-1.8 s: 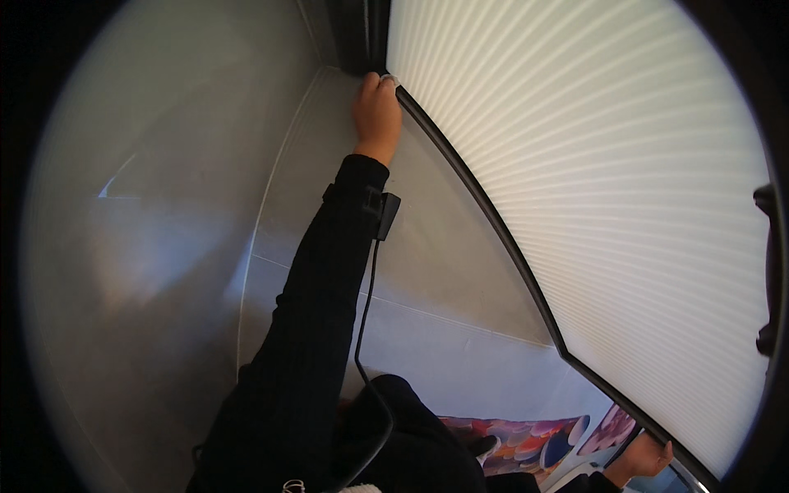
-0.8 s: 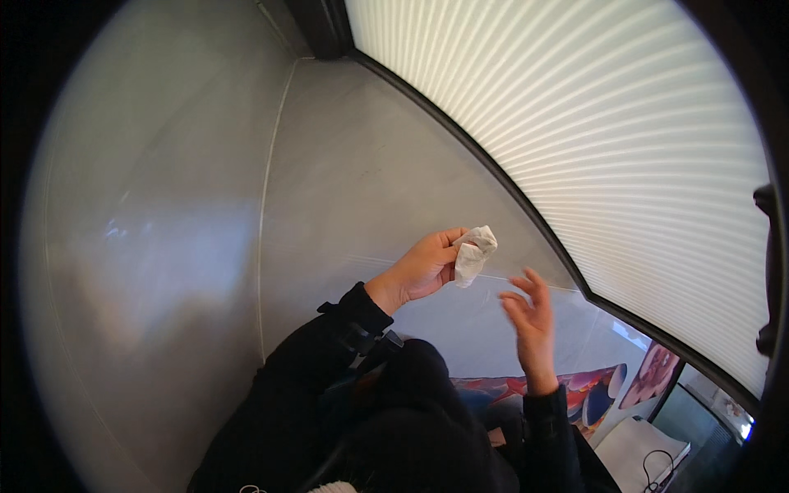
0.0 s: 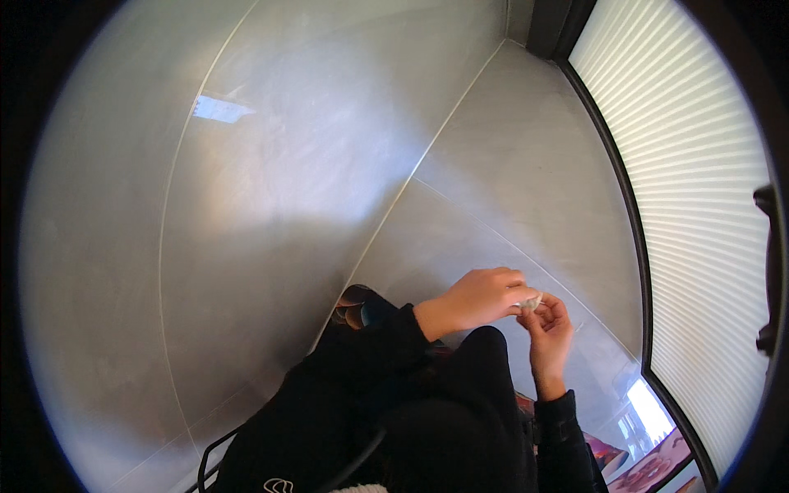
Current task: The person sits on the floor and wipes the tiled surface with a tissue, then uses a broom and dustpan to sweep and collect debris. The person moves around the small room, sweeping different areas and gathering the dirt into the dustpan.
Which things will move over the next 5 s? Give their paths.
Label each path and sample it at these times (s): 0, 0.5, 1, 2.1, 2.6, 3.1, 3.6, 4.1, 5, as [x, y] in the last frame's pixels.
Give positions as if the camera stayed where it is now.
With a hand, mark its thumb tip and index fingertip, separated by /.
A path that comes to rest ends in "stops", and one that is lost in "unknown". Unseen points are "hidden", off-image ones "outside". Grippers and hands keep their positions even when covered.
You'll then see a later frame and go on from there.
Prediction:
crumpled white tissue: [530, 302] [428, 177] [459, 233] [453, 231] [534, 142] [507, 47] [559, 109] [574, 161] [487, 40]
left hand: [515, 305]/[531, 289] [431, 191]/[431, 189] [457, 244]/[461, 233] [441, 232]/[449, 221] [524, 135]/[526, 132] [506, 51]/[504, 50] [552, 112]/[555, 106] [563, 154]/[565, 150] [490, 54]/[489, 49]
right hand: [525, 309]/[536, 292] [503, 337]/[512, 311] [533, 328]/[538, 304] [539, 318]/[540, 301] [558, 330]/[561, 339] [541, 329]/[545, 345] [546, 314]/[549, 329] [540, 301]/[543, 314] [548, 303]/[551, 317]

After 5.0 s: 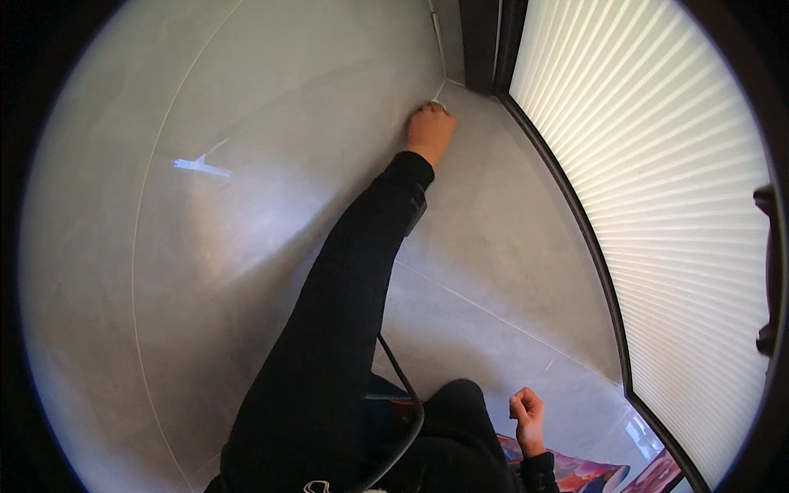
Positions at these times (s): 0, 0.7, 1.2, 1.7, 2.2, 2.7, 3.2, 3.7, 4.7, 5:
crumpled white tissue: [435, 105] [388, 215] [447, 145] [564, 270] [579, 289] [489, 248] [427, 270] [539, 370] [584, 392] [584, 392]
left hand: [440, 123]/[438, 116] [388, 226]/[387, 218] [445, 157]/[446, 151] [556, 262]/[566, 258] [574, 278]/[582, 274] [489, 250]/[487, 244] [432, 273]/[427, 265] [541, 361]/[541, 364] [554, 369]/[559, 398] [538, 387]/[539, 396]
right hand: [511, 397]/[515, 409] [496, 397]/[502, 408] [510, 403]/[516, 413] [497, 405]/[501, 414] [491, 409]/[494, 417] [495, 407]/[494, 415] [503, 405]/[501, 417] [517, 395]/[528, 383] [560, 404]/[574, 399] [532, 413]/[552, 398]

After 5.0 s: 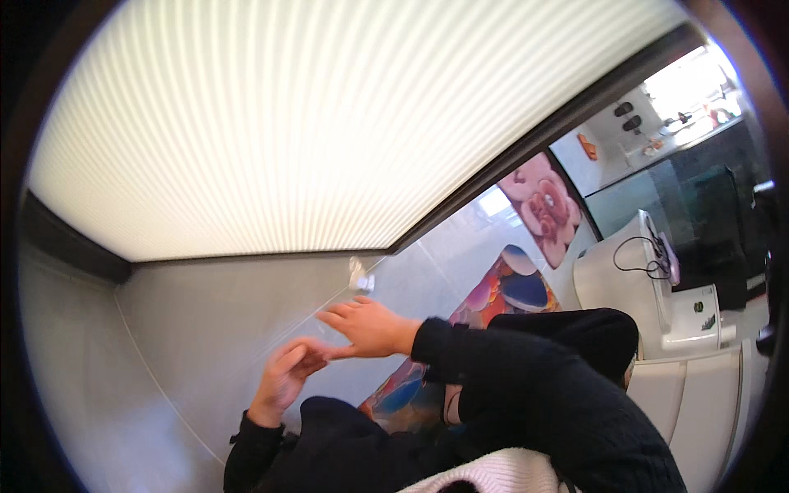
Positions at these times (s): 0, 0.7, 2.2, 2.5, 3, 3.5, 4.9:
long-handled broom: hidden [511, 174] outside outside [735, 226] [742, 281] [666, 481]
black long-handled dustpan: hidden [492, 202] [569, 81] [596, 81] [677, 166] [706, 223] [660, 221]
left hand: [297, 342]/[314, 342] [197, 327]/[202, 325] unknown
right hand: [340, 352]/[336, 324] [589, 162]/[576, 125] [617, 19]/[600, 13] [659, 52]/[648, 49] [756, 213]/[751, 218] unknown

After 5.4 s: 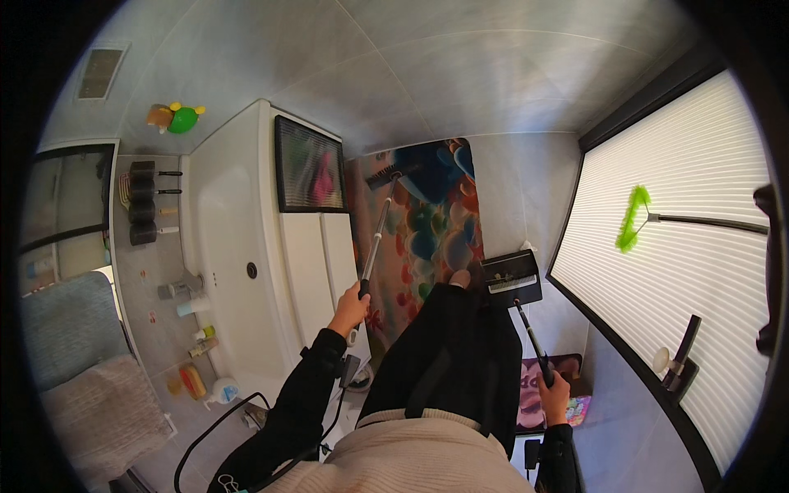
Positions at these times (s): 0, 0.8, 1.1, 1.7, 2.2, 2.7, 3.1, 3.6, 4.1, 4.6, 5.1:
long-handled broom: [376, 244] [395, 235] [424, 266] [412, 281] [368, 283] [412, 308] [399, 264] [437, 259] [464, 274] [512, 190] [499, 258]
black long-handled dustpan: [512, 280] [506, 280] [510, 282] [515, 292] [518, 301] [524, 314] [535, 316] stops
left hand: [368, 299]/[360, 285] [404, 253]/[403, 257] [401, 308]/[404, 300] [422, 299]/[420, 301] [372, 302]/[371, 305] [405, 337]/[405, 334] [409, 277]/[410, 283] [421, 301]/[423, 292] [434, 316]/[437, 312] [501, 215]/[496, 219] [458, 289]/[462, 269]
right hand: [540, 374]/[546, 380] [531, 378]/[537, 383] [537, 377]/[541, 380] [543, 395]/[546, 399] [552, 409]/[555, 412] [550, 418]/[551, 424] [546, 414]/[545, 420] stops

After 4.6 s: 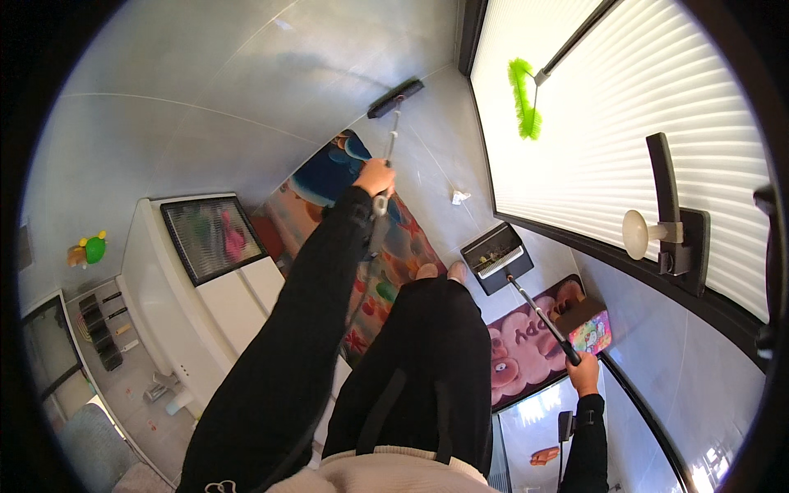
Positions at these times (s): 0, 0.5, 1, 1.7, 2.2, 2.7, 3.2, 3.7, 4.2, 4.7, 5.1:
long-handled broom: [391, 148] [412, 222] [416, 199] [404, 260] [415, 301] [464, 346] [417, 320] [463, 364] [357, 373] [480, 382] [437, 417]
black long-handled dustpan: [497, 259] [498, 259] [498, 260] [498, 260] [499, 264] [508, 275] [510, 275] [512, 276] stops
left hand: [394, 178]/[391, 185] [382, 277]/[379, 254] [401, 246]/[395, 228] [387, 306]/[385, 296] [377, 365]/[376, 344] [449, 390]/[452, 381] [413, 377]/[408, 355] [440, 415]/[443, 396] [369, 397]/[369, 392] [488, 419]/[480, 406] [455, 434]/[452, 430]
right hand: [568, 358]/[572, 361] [567, 357]/[570, 361] [567, 359]/[571, 361] [565, 356]/[568, 355] [566, 357]/[570, 356] [578, 356]/[582, 354] [584, 356]/[588, 354] [583, 357]/[588, 355] [598, 348]/[603, 345] [601, 342]/[603, 339] [601, 338]/[603, 333]

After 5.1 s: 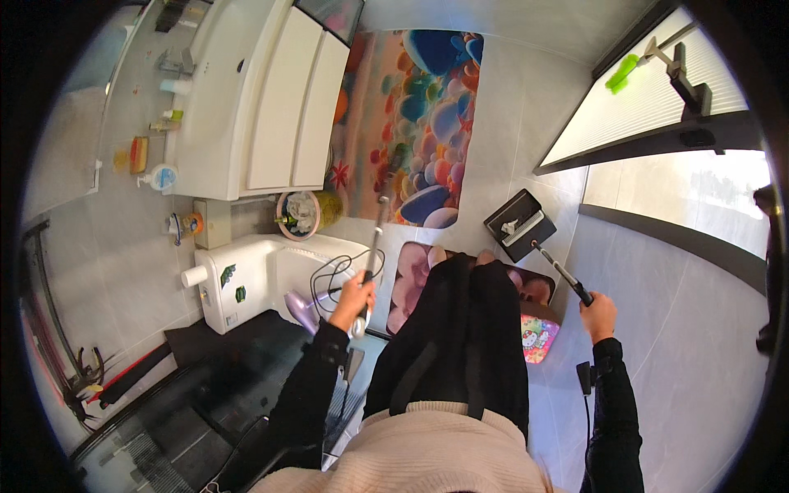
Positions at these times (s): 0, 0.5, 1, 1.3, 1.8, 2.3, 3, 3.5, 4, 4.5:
long-handled broom: [374, 249] [428, 272] [350, 216] [431, 265] [400, 257] [357, 253] [340, 311] [345, 300] [370, 270] [349, 203]
left hand: [374, 284]/[374, 278] [410, 327]/[413, 312] [362, 241]/[361, 244] [425, 311]/[426, 293] [366, 355]/[363, 328] [315, 409]/[310, 393] [330, 399]/[330, 402] [324, 401]/[323, 401] [356, 396]/[346, 370] [355, 231]/[353, 225]
right hand: [584, 301]/[588, 300] [590, 300]/[594, 299] [592, 300]/[597, 300] [593, 300]/[597, 300] [572, 282]/[590, 257] [500, 46]/[486, 42] outside outside [482, 78]/[481, 74] unknown

